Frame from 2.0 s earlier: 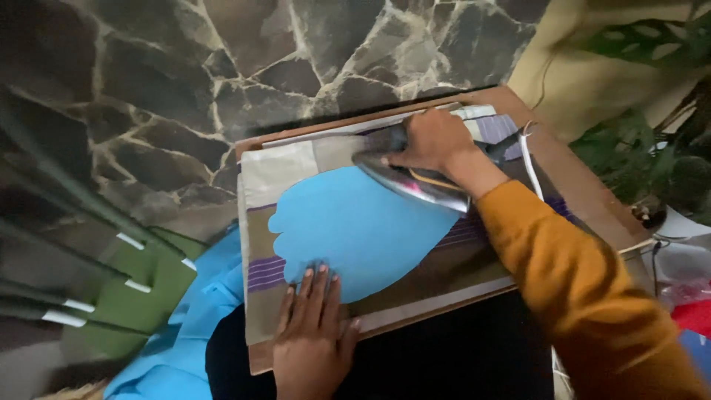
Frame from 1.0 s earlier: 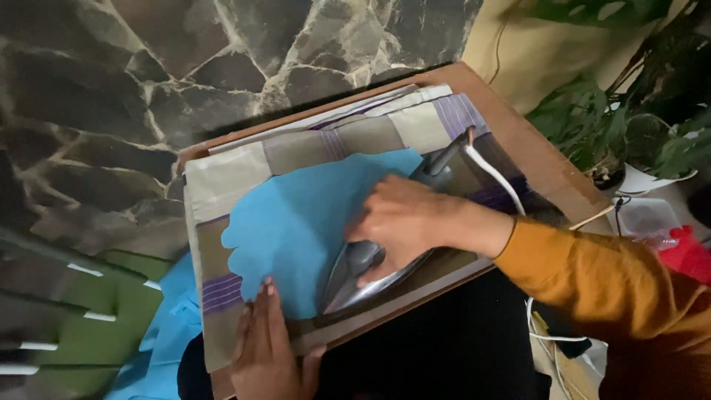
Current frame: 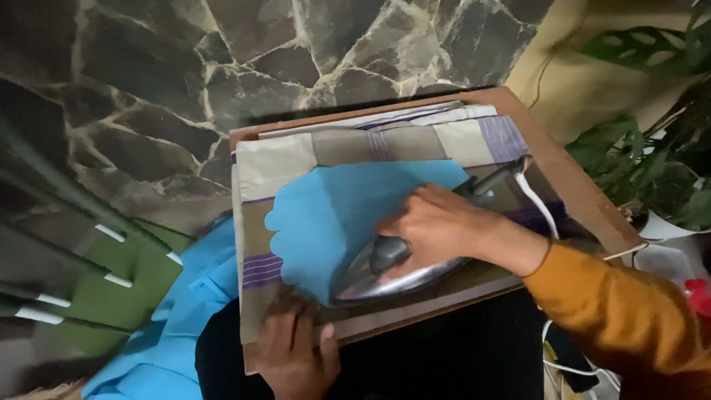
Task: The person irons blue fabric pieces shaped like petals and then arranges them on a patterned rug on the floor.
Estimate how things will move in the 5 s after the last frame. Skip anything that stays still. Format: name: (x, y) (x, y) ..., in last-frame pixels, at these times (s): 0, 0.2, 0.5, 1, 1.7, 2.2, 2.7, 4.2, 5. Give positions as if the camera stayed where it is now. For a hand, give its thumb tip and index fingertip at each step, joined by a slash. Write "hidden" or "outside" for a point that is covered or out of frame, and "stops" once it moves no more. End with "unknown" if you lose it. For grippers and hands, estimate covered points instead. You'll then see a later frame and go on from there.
grey electric iron: (411, 247) (382, 216) (360, 165) (428, 219) (489, 143) (492, 132) (499, 127) stops
left hand: (333, 324)/(318, 308) (329, 325)/(319, 310) (329, 324)/(319, 313) (339, 269)/(320, 227) (344, 262)/(332, 217) (341, 263)/(330, 220) (346, 262)/(334, 217) (343, 262)/(334, 217) (469, 204)/(477, 185)
right hand: (387, 275)/(396, 238) (347, 232)/(370, 196) (318, 166)/(350, 140) (394, 212)/(431, 191) (454, 133)/(481, 115) (454, 127)/(491, 100) (490, 188)/(484, 175) (506, 208)/(491, 190) (498, 198)/(499, 195)

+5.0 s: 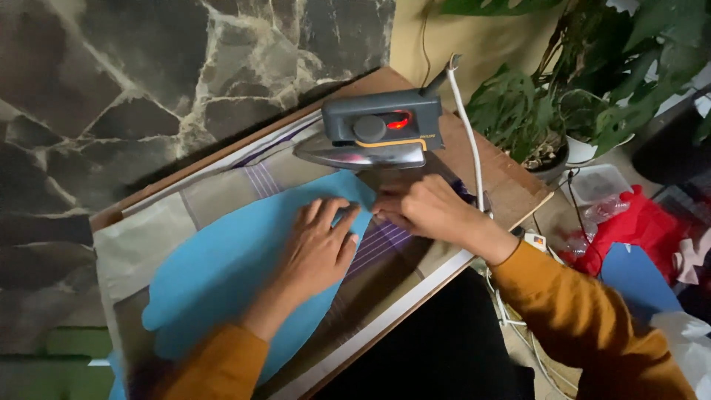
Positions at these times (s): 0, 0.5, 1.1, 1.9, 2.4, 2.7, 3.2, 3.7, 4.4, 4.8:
grey electric iron: (371, 132) (371, 132) (371, 132) (372, 134) (290, 242) (306, 290) (328, 245) (212, 260) (204, 264) (230, 313)
left hand: (356, 235)/(361, 208) (351, 234)/(358, 209) (352, 235)/(358, 214) (359, 359)/(355, 338) outside/(188, 395) (198, 395)/(177, 358) (191, 396)/(147, 363) (202, 389)/(158, 360) outside/(85, 386) outside
right hand: (384, 217)/(386, 212) (386, 216)/(373, 208) (421, 255)/(437, 261) (347, 122)/(350, 97) (255, 272)/(261, 228) (291, 328)/(294, 289) (306, 270)/(312, 239) (162, 284)/(201, 238) (149, 277)/(199, 240) (185, 331)/(210, 299)

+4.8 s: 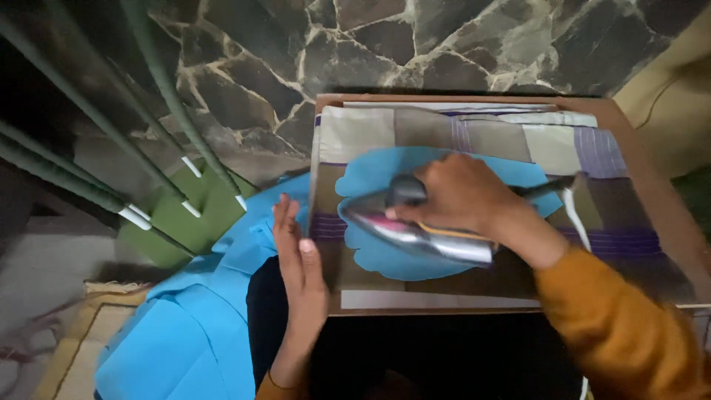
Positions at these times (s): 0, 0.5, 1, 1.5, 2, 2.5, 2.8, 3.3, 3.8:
grey electric iron: (428, 220) (480, 231) (461, 158) (529, 172) (593, 172) (653, 137) (600, 168) (586, 173) (602, 170)
left hand: (308, 240)/(299, 205) (388, 271)/(375, 226) (393, 274)/(392, 233) (391, 276)/(389, 237) (390, 276)/(386, 238) (386, 276)/(382, 237) (385, 275)/(380, 235) (382, 278)/(377, 239) (361, 326)/(368, 307)
right hand: (395, 212)/(417, 200) (450, 225)/(481, 198) (425, 138)/(471, 129) (500, 150)/(549, 146) (570, 153)/(597, 124) (651, 108)/(702, 93) (579, 137)/(620, 118) (567, 136)/(590, 120) (447, 174)/(448, 152)

